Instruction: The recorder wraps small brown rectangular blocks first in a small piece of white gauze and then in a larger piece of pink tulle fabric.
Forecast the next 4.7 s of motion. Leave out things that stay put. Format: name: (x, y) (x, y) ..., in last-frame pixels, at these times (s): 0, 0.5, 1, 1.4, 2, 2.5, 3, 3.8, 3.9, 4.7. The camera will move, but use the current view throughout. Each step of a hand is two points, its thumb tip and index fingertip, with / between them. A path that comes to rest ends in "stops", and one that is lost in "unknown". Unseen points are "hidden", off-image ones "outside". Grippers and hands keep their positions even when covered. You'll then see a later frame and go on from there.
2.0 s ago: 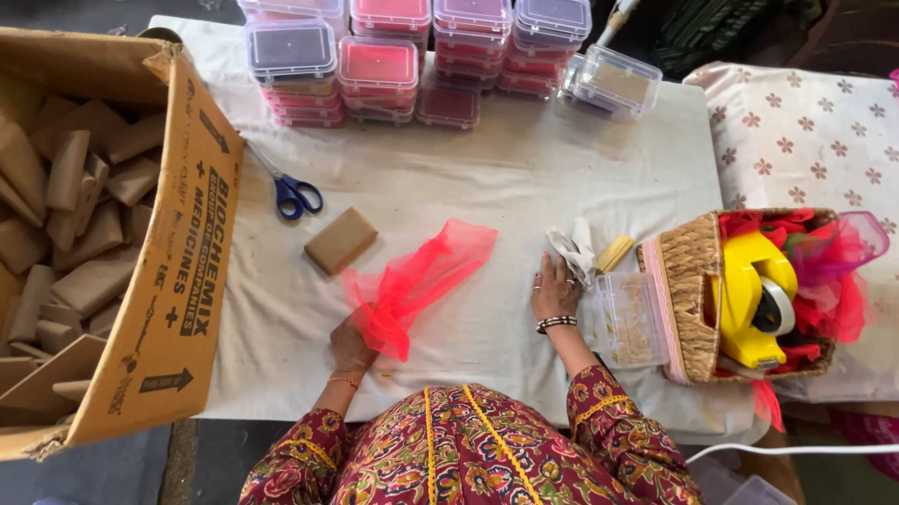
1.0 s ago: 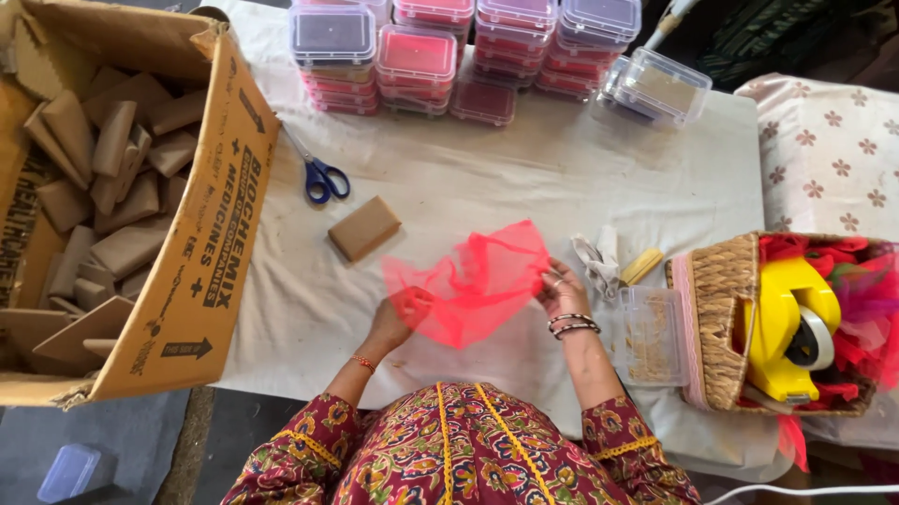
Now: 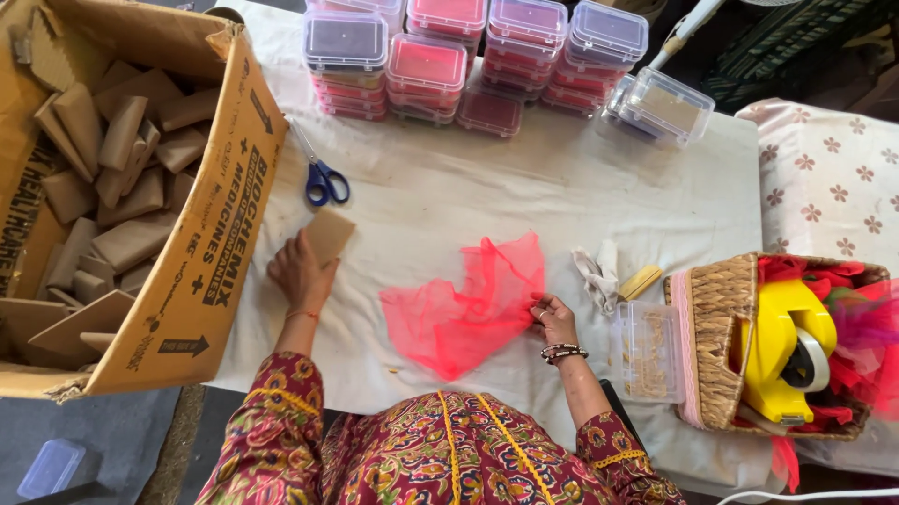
pink tulle fabric piece: (468, 310) (480, 311) (480, 264) (473, 279) (477, 268) (501, 263) (491, 275) (489, 276) (487, 280) (473, 312)
left hand: (337, 262)/(305, 230) (428, 306)/(424, 286) (411, 259)/(406, 235) (456, 335)/(461, 325) (441, 298)/(442, 294) (470, 320)/(467, 288) (426, 259)/(423, 260) (449, 294)/(441, 293) (464, 291)/(456, 291) (463, 278)/(450, 310)
right hand: (533, 308)/(532, 295) (535, 308)/(534, 296) (535, 302)/(538, 292) (476, 335)/(471, 334) (547, 275)/(532, 284) (563, 262)/(557, 262) (587, 275)/(576, 277) (529, 296)/(546, 279) (498, 302)/(527, 263) (479, 324)/(493, 269)

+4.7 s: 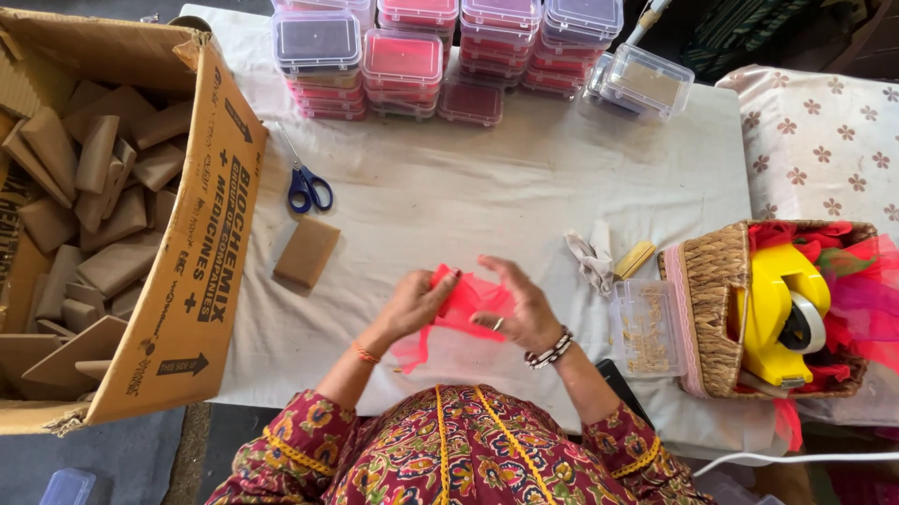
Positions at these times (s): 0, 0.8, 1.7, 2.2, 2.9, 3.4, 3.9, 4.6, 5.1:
pink tulle fabric piece: (466, 306) (514, 191) (446, 270) (454, 281) (457, 276) (456, 275) (450, 280) (451, 266) (450, 269)
left hand: (454, 273)/(443, 306) (396, 179)/(410, 163) (455, 299)/(449, 257) (411, 301)/(404, 267) (412, 301)/(406, 270) (412, 300)/(405, 268) (414, 221)/(410, 199) (434, 182)/(422, 149) (415, 259)/(405, 223)
right hand: (473, 316)/(482, 261) (650, 169)/(636, 163) (473, 301)/(478, 259) (524, 266)/(527, 241) (521, 186)/(524, 187) (450, 305)/(449, 264) (484, 269)/(488, 238) stops

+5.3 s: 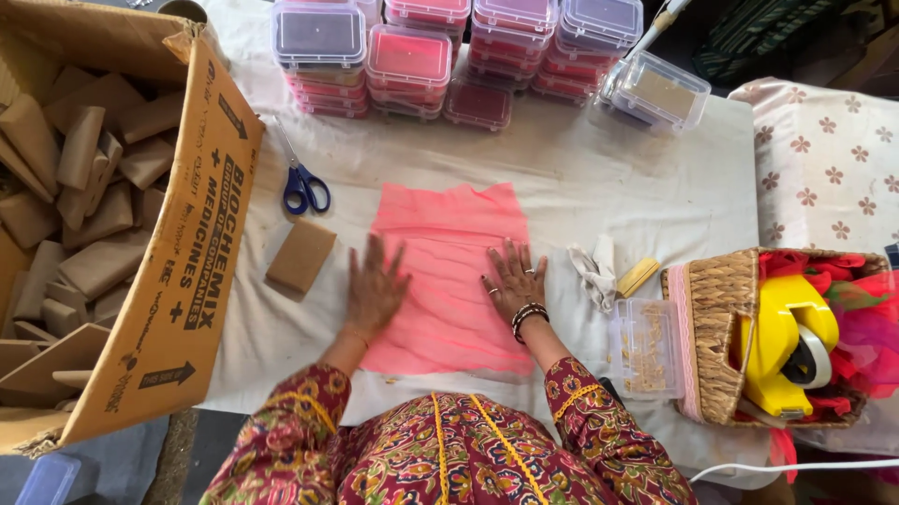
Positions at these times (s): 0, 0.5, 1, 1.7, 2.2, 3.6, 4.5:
left hand: (407, 275)/(395, 240) (426, 309)/(421, 276) (424, 309)/(421, 276) (423, 307)/(420, 274) (404, 222)/(398, 210) (416, 316)/(408, 279) (386, 348)/(389, 321)
right hand: (483, 279)/(492, 248) (413, 288)/(418, 251) (503, 218)/(517, 189) (491, 250)/(503, 217) (472, 268)/(479, 237) (474, 268)/(482, 235) (519, 363)/(528, 328)

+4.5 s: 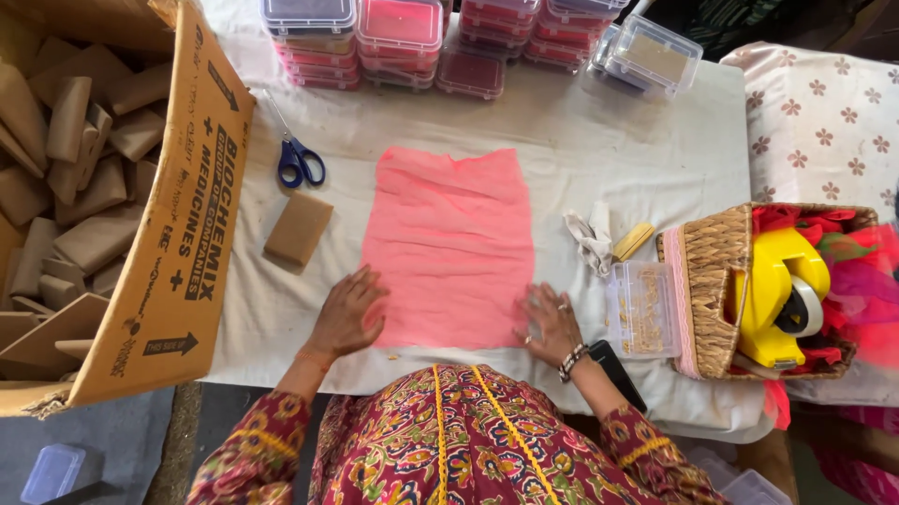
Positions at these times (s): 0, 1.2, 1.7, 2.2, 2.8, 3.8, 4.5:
pink tulle fabric piece: (449, 250) (451, 226) (445, 227) (447, 227) (454, 257) stops
left hand: (382, 317)/(385, 291) (398, 229)/(385, 195) (411, 280)/(409, 244) (399, 309)/(398, 289) (399, 324)/(401, 316) (392, 260)/(391, 256) (391, 264)/(392, 258)
right hand: (514, 329)/(522, 296) (513, 249)/(531, 220) (469, 278)/(477, 242) (509, 301)/(513, 278) (526, 312)/(527, 303) (497, 279)/(497, 252) (485, 288)/(490, 278)

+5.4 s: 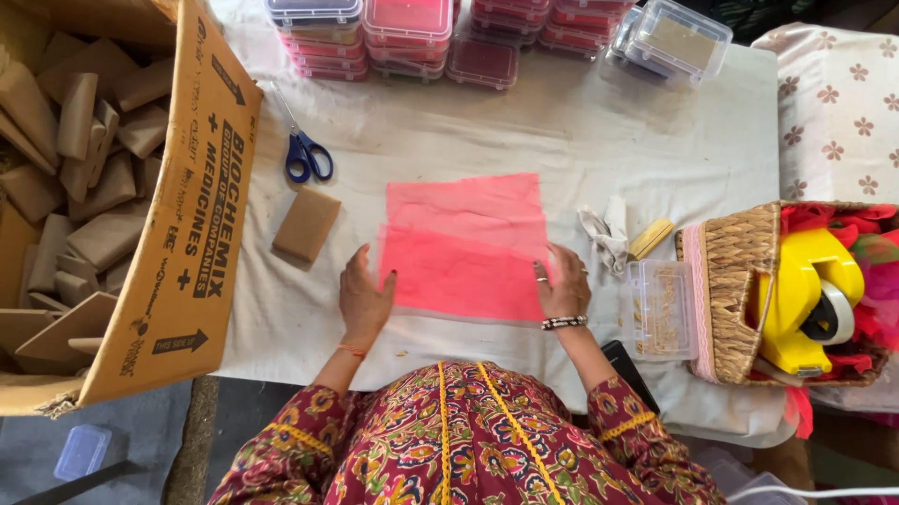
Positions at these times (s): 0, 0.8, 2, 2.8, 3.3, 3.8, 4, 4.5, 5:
pink tulle fabric piece: (465, 250) (453, 257) (453, 254) stops
small brown rectangular block: (306, 226) (306, 226) (306, 226) (306, 226) (306, 226) (306, 226) (306, 226) (312, 219) (453, 266)
left hand: (394, 274)/(365, 245) (379, 320)/(368, 308) (377, 261)/(367, 232) (365, 267)/(356, 244) (438, 291)/(432, 255) (391, 283)/(374, 252) (347, 248)/(317, 217) (329, 237)/(287, 198) (449, 292)/(454, 242)
right hand: (537, 262)/(552, 244) (551, 299)/(553, 288) (547, 271)/(546, 264) (537, 243)/(539, 234) (446, 295)/(450, 255) (523, 262)/(533, 230) (523, 265)/(534, 234) stops

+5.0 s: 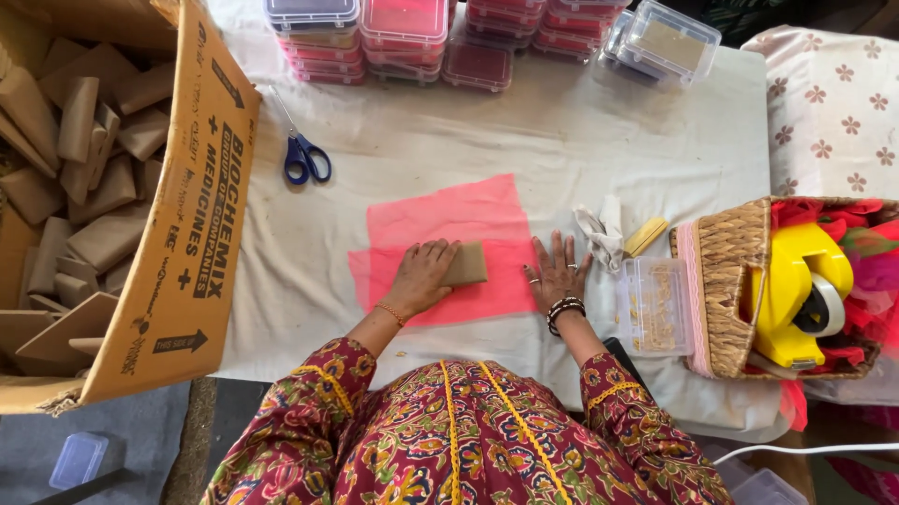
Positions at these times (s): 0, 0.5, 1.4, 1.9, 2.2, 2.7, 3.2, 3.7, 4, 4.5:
pink tulle fabric piece: (448, 254) (448, 254) (458, 262) (450, 281) (449, 284) stops
left hand: (450, 292)/(454, 242) (451, 281)/(443, 236) (435, 227)/(437, 213) (444, 279)/(447, 278) (446, 303)/(456, 294) (439, 330)/(442, 325) (469, 292)/(464, 256) (482, 329)/(489, 303) (449, 303)/(451, 261) (450, 327)/(446, 323)
right hand: (524, 267)/(536, 237) (522, 268)/(535, 238) (465, 293)/(454, 265) (495, 278)/(485, 262) (481, 263)/(466, 238) (483, 282)/(480, 255) (502, 289)/(505, 275) (495, 268)/(490, 244) (476, 287)/(464, 258) (476, 314)/(475, 285)

